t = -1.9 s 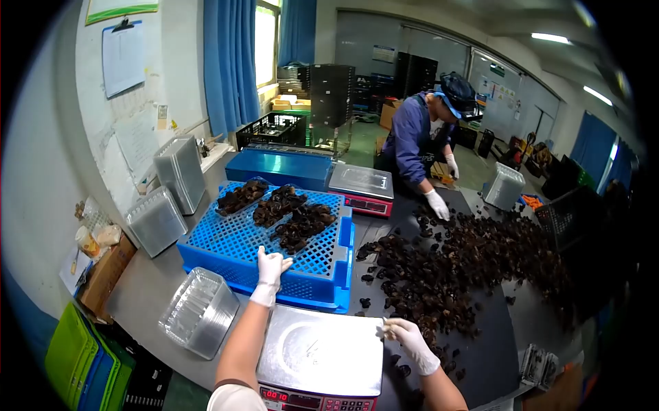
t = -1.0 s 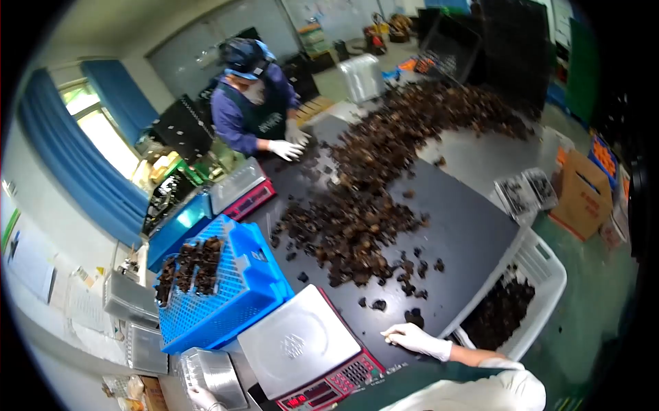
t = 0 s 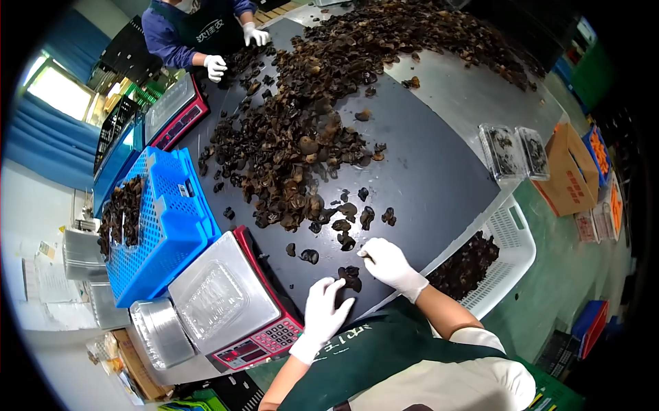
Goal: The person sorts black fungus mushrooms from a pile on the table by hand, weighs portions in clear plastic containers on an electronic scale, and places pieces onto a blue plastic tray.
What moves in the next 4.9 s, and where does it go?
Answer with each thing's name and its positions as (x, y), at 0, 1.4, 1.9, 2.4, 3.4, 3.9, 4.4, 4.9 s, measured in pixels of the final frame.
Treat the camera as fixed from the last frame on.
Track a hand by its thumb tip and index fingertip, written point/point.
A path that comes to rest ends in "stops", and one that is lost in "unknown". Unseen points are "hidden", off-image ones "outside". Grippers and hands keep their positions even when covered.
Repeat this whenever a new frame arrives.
small handful of black fungus: (350, 277) (340, 276) (255, 311) (213, 300) stops
left hand: (350, 301)/(341, 281) (326, 267)/(335, 258) (264, 303)/(260, 291) (229, 306)/(195, 293) (341, 231)/(331, 208) (342, 286)/(333, 268) (336, 210)/(332, 197) (337, 203)/(341, 203)
right hand: (367, 259)/(360, 252) (342, 265)/(336, 258) (308, 268)/(296, 252) (323, 270)/(317, 269) (380, 220)/(376, 199) (360, 208)/(355, 198) (381, 197)/(374, 197) (393, 202)/(387, 204)

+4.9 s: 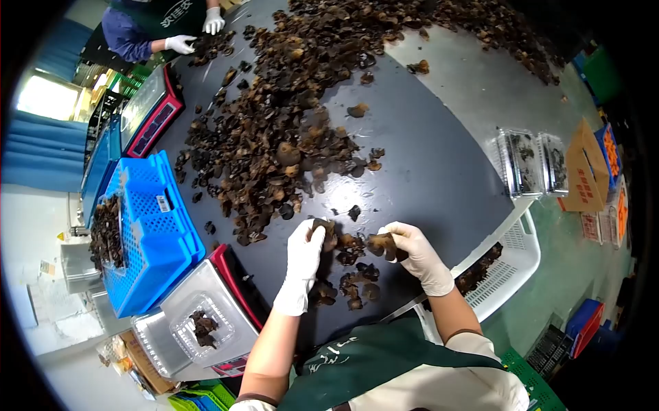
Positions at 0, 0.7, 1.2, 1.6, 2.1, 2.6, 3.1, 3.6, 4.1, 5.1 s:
small handful of black fungus: (324, 233) (311, 314) (203, 341) (195, 336) (198, 326) stops
handful of black fungus: hidden hidden hidden (363, 264) (388, 265) (387, 274) (332, 314) (312, 251) (296, 283) (307, 255)
left hand: (322, 228)/(327, 226) (308, 316)/(320, 307) (200, 338)/(192, 332) (198, 339)/(177, 331) (357, 294)/(348, 272) (349, 298)/(340, 288) (312, 292)/(332, 297) (319, 253)/(307, 231) (281, 271)/(291, 267) (313, 259)/(302, 242)
right hand: (388, 236)/(380, 236) (315, 328)/(310, 327) (350, 286)/(346, 280) (386, 267)/(384, 261) (393, 264)/(398, 269) (391, 263)/(385, 265) (347, 306)/(349, 298) (375, 243)/(374, 238) (342, 262)/(338, 257) (356, 262)/(356, 260)

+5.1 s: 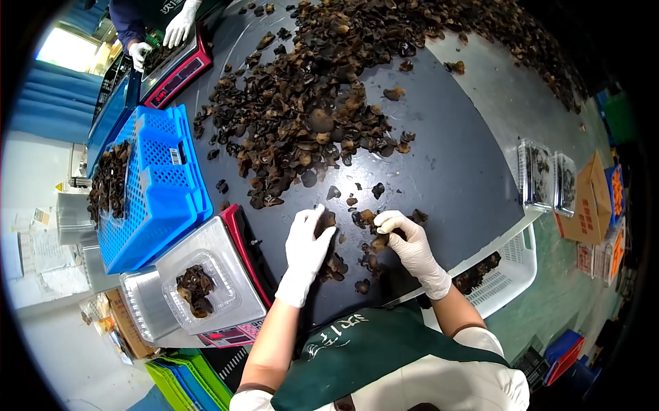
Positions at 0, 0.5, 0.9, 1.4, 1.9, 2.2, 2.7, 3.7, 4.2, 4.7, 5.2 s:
handful of black fungus: (324, 225) (340, 272) (342, 312) (181, 296) (185, 291) (188, 298) (188, 301) (188, 301) (188, 301) (188, 301) hidden
small handful of black fungus: hidden hidden (324, 270) (324, 270) (324, 270) (324, 270) (324, 270) (305, 274) (303, 289) (299, 302) (211, 296)
left hand: (331, 230)/(323, 211) (326, 247)/(351, 246) (345, 307)/(353, 294) (174, 300)/(168, 292) (189, 303)/(178, 293) (199, 294)/(192, 291) (327, 318)/(325, 305) (287, 272)/(290, 266) (288, 287)/(295, 272) (299, 312)/(293, 295) (219, 309)/(207, 293)
right hand: (380, 236)/(380, 234) (358, 262)/(352, 257) (327, 324)/(330, 272) (342, 302)/(337, 282) (322, 289)/(315, 280) (331, 291)/(324, 281) (361, 303)/(352, 311) (383, 274)/(388, 267) (333, 281)/(331, 267) (322, 309)/(318, 293) (364, 292)/(361, 282)

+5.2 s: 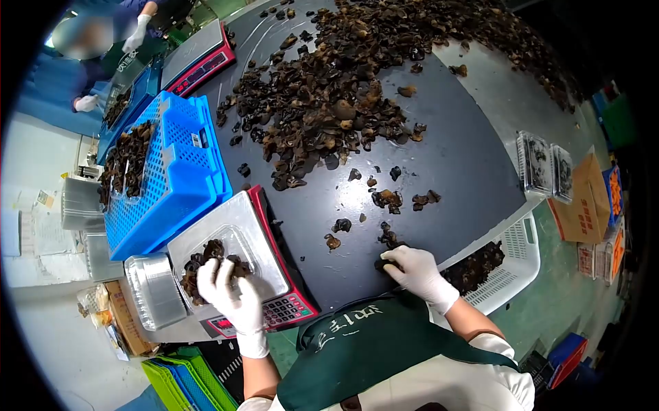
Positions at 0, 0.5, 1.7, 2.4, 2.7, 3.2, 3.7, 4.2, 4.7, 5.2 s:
bunch of black fungus scraps: (393, 212) (393, 212) (433, 224) (416, 244) (469, 246) (497, 259) hidden hidden hidden hidden
left hand: (241, 282)/(232, 261) (348, 254)/(324, 225) (402, 245)/(399, 213) (396, 263)/(376, 233) (458, 264)/(463, 231) (443, 262)/(441, 226) (445, 206)/(438, 177) (447, 279)/(453, 267) (350, 255)/(333, 234) (282, 163)/(257, 163)
right hand: (386, 266)/(383, 256) (438, 213)/(432, 207) (440, 199)/(440, 200) (375, 207)/(375, 205) (467, 231)/(467, 230) (509, 250)/(505, 246) (516, 264)/(514, 260) (488, 244)/(485, 237) (424, 219)/(420, 213) (402, 105)/(406, 93)

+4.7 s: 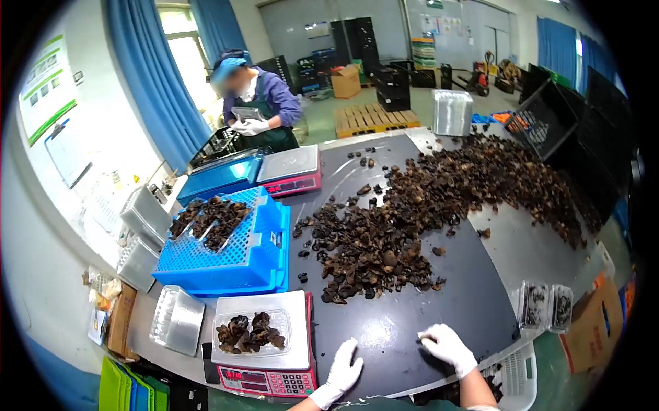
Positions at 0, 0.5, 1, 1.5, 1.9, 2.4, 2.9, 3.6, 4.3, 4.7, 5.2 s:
small heap of black fungus: (378, 277) (384, 274) (384, 280) (397, 303) (406, 301) stops
handful of black fungus: hidden hidden hidden hidden hidden hidden (369, 347) (355, 343) stops
left hand: (362, 359)/(355, 341) (334, 283)/(315, 275) (369, 277)/(368, 265) (381, 284)/(379, 276) (308, 285)/(299, 276) (368, 344)/(375, 333) (360, 363)/(369, 353) (344, 359)/(340, 335) (375, 335)/(380, 325) (357, 376)/(360, 364) (346, 360)/(343, 345)
right hand: (424, 342)/(423, 338) (433, 260)/(437, 252) (399, 263)/(399, 248) (415, 296)/(415, 279) (445, 306)/(448, 294) (404, 351)/(405, 342) (382, 376)/(379, 364) (392, 377)/(399, 353) (475, 370)/(474, 363) (397, 378)/(408, 347) (394, 366)/(395, 352)

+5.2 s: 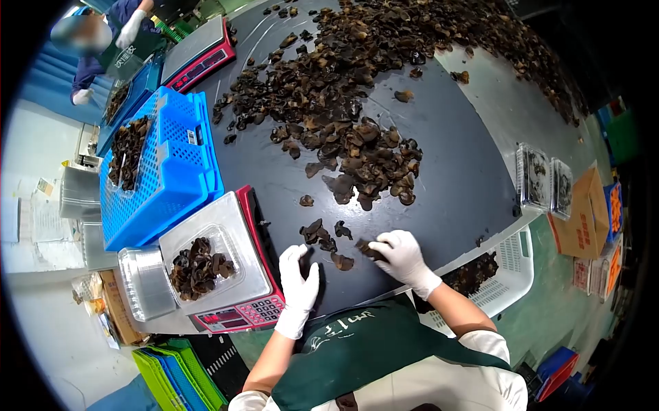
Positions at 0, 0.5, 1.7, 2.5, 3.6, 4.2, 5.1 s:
handful of black fungus: (320, 237) (314, 241) (338, 264) (218, 278) (197, 275) (214, 262) (214, 262)
small clump of black fungus: hidden hidden (400, 240) (316, 244) (196, 264) hidden hidden
left hand: (315, 266)/(305, 248) (306, 243)/(300, 224) (348, 273)/(336, 242) (218, 291)/(203, 270) (178, 288)/(157, 260) (216, 299)/(187, 253) (344, 231)/(347, 213)
right hand: (377, 260)/(374, 245) (369, 249)/(370, 231) (395, 253)/(408, 217) (307, 250)/(301, 239) (200, 271)/(190, 259) (210, 274)/(200, 238) (388, 215)/(387, 202)

